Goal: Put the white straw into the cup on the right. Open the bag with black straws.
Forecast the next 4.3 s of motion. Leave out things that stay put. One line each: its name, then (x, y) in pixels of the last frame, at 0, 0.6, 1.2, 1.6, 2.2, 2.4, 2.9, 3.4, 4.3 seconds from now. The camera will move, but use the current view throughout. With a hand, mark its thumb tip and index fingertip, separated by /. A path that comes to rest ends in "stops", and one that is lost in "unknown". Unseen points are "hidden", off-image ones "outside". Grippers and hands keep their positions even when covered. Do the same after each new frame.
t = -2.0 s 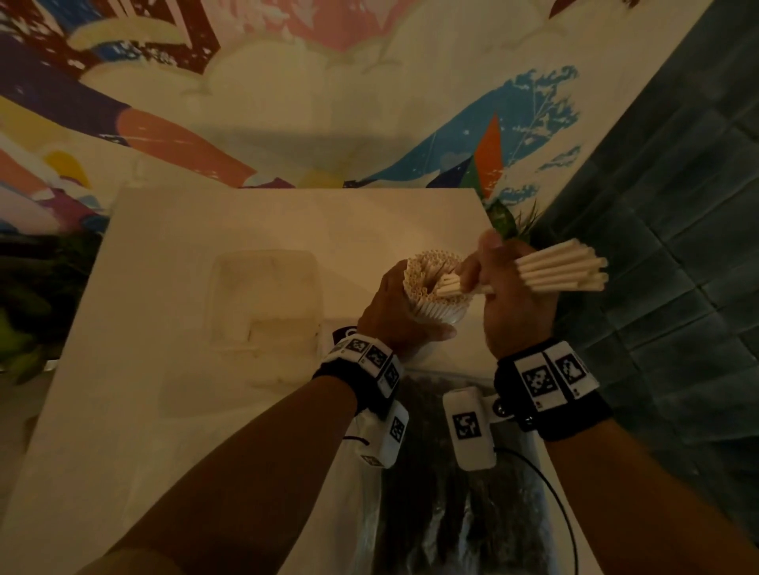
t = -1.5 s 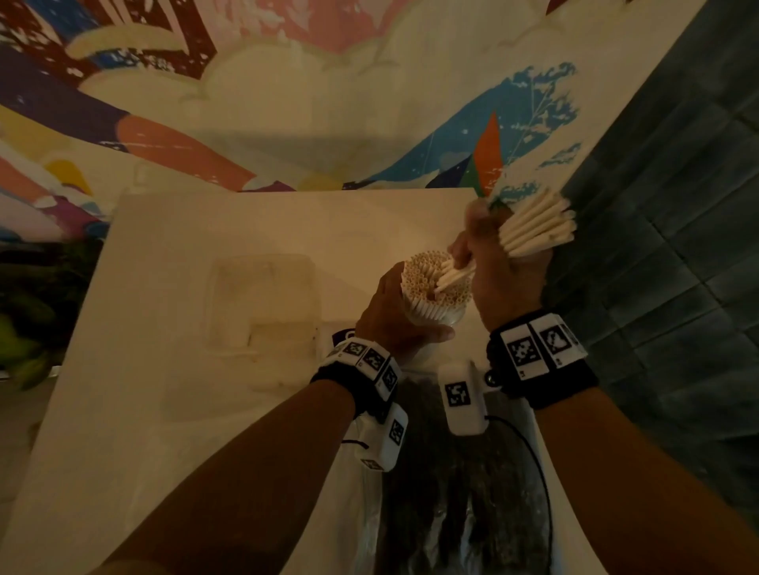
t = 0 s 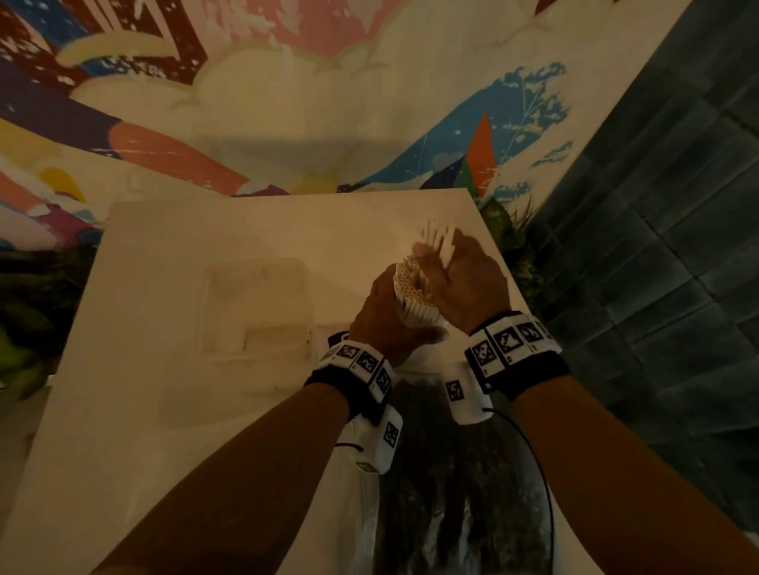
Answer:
clear zip bag of black straws: (460, 484) (460, 484) (460, 484) (460, 484) (460, 484) (460, 484) (452, 488) (463, 530) outside
left hand: (449, 331)/(421, 272) (446, 328)/(425, 281) (439, 321)/(421, 280) (455, 328)/(411, 265) (465, 315)/(444, 239) (465, 303)/(454, 256) (409, 392)/(414, 391) (480, 469)/(456, 429) (507, 564)/(478, 529)
right hand: (419, 243)/(440, 224) (425, 252)/(423, 229) (398, 280)/(405, 264) (401, 259)/(418, 231) (439, 254)/(449, 225) (472, 262)/(487, 241) (460, 392)/(452, 382) (541, 477)/(504, 457) (536, 485)/(506, 480)

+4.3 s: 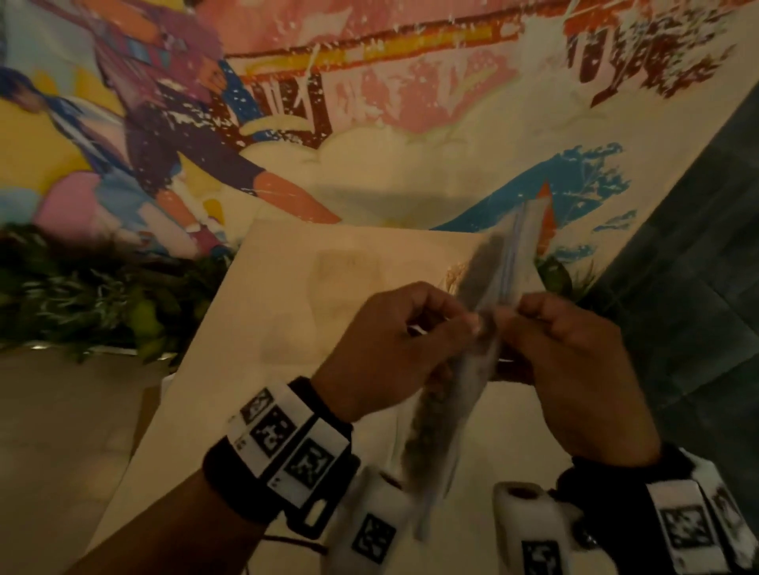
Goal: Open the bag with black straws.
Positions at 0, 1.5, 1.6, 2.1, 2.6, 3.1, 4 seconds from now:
clear zip bag of black straws: (465, 362) (340, 411) (343, 409) (366, 404) (367, 407) (372, 399) (376, 381)
left hand: (475, 318)/(466, 322) (331, 324)/(336, 343) (331, 320)/(336, 339) (347, 326)/(355, 342) (346, 314)/(356, 342) (342, 307)/(350, 337) (283, 344)/(273, 367)
right hand: (500, 311)/(486, 311) (343, 340)/(335, 351) (346, 339)/(340, 352) (366, 317)/(362, 334) (366, 324)/(354, 336) (357, 333)/(365, 353) (462, 339)/(449, 329)

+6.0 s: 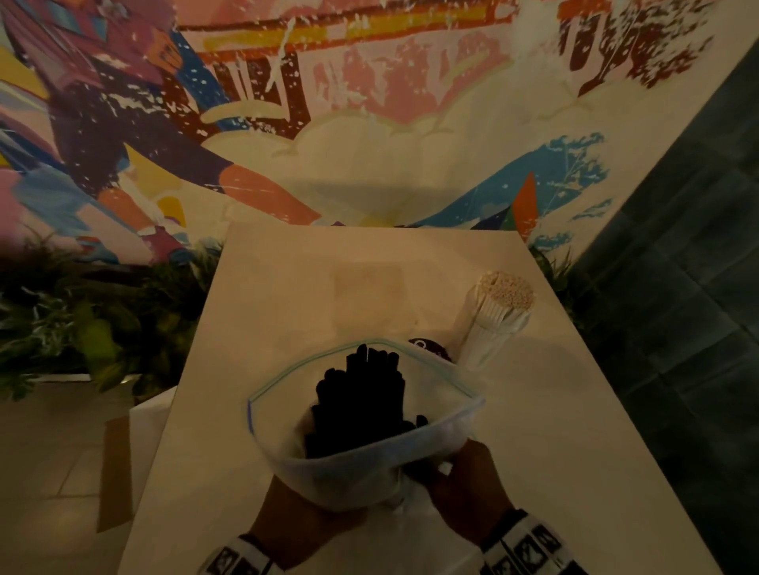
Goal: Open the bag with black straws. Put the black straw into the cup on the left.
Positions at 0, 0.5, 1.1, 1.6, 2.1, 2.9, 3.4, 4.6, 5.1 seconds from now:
clear zip bag of black straws: hidden hidden (371, 450) (359, 447) (340, 447) (337, 448) (334, 446) (341, 455) (339, 455)
bunch of black straws: hidden hidden hidden hidden hidden (400, 428) (397, 416) (412, 409) (425, 393)

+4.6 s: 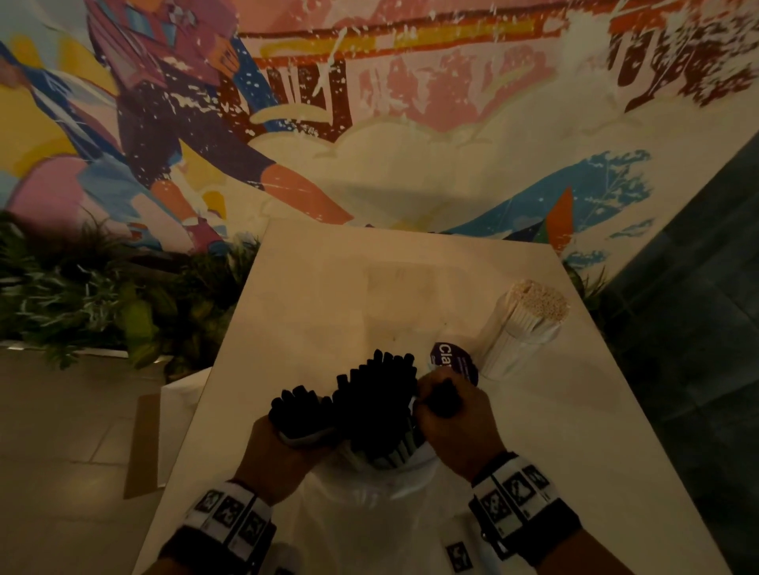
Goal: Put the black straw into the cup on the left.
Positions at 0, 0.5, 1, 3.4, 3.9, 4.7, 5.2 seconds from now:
bunch of black straws: (439, 405) (457, 388) (516, 231) (390, 312) stops
bunch of black straws: hidden hidden hidden (437, 411) (446, 409) (460, 403) (549, 274)
right hand: (420, 404)/(425, 404) (437, 359)/(460, 367) (491, 176)/(520, 196) (413, 417)/(420, 407) (431, 416)/(428, 411) (450, 400)/(464, 387) (517, 270)/(565, 250)

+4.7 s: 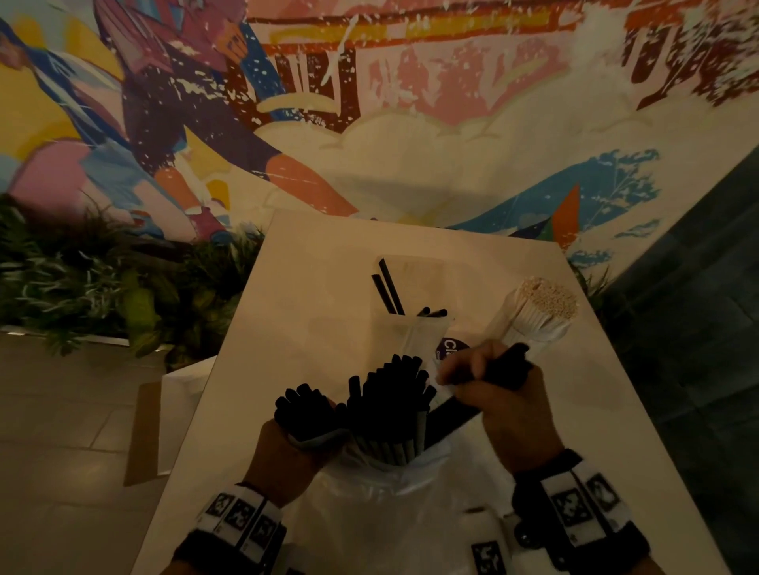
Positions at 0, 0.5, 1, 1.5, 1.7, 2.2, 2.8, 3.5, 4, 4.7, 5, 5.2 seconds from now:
bunch of black straws: (472, 398) (574, 269) (442, 281) hidden hidden hidden hidden hidden hidden hidden hidden hidden
bunch of black straws: hidden hidden hidden hidden hidden (427, 406) (439, 412) (451, 405) (444, 412) (508, 370) (582, 245) (500, 238)
left hand: (352, 431)/(344, 403) (347, 446)/(344, 415) (343, 448)/(342, 414) (345, 435)/(345, 407) (348, 438)/(347, 412) (348, 447)/(344, 410) (346, 448)/(346, 408) (348, 445)/(347, 415) (348, 455)/(345, 419) (342, 450)/(338, 411) (344, 449)/(344, 415) (342, 447)/(346, 420)
right hand: (462, 395)/(477, 382) (540, 264)/(593, 245) (421, 259)/(431, 266) (436, 283)/(469, 259) (448, 361)/(460, 302) (394, 423)/(410, 361) (411, 432)/(420, 397) (410, 405)/(440, 402) (413, 418)/(430, 418) (503, 330)/(528, 337) (596, 167)/(620, 188) (485, 182)/(511, 190)

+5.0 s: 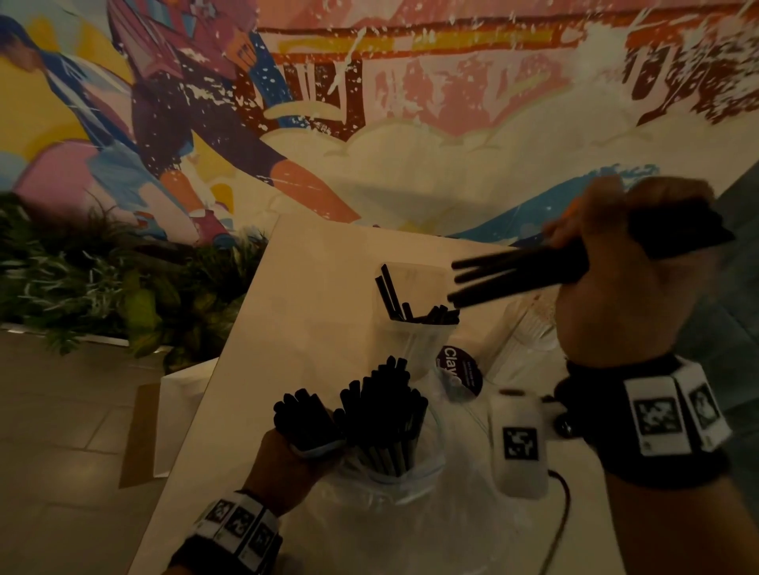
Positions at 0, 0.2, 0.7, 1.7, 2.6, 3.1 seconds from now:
bunch of black straws: (584, 258) (503, 249) (445, 296) hidden hidden hidden
left hand: (344, 454)/(344, 420) (342, 453)/(346, 425) (345, 453)/(343, 421) (356, 485)/(344, 396) (351, 452)/(347, 410) (346, 444)/(341, 411)
right hand: (598, 184)/(621, 205) (490, 195)/(515, 203) (413, 280)/(441, 294) (384, 441)/(396, 365) (407, 423)/(404, 396) (421, 396)/(421, 392)

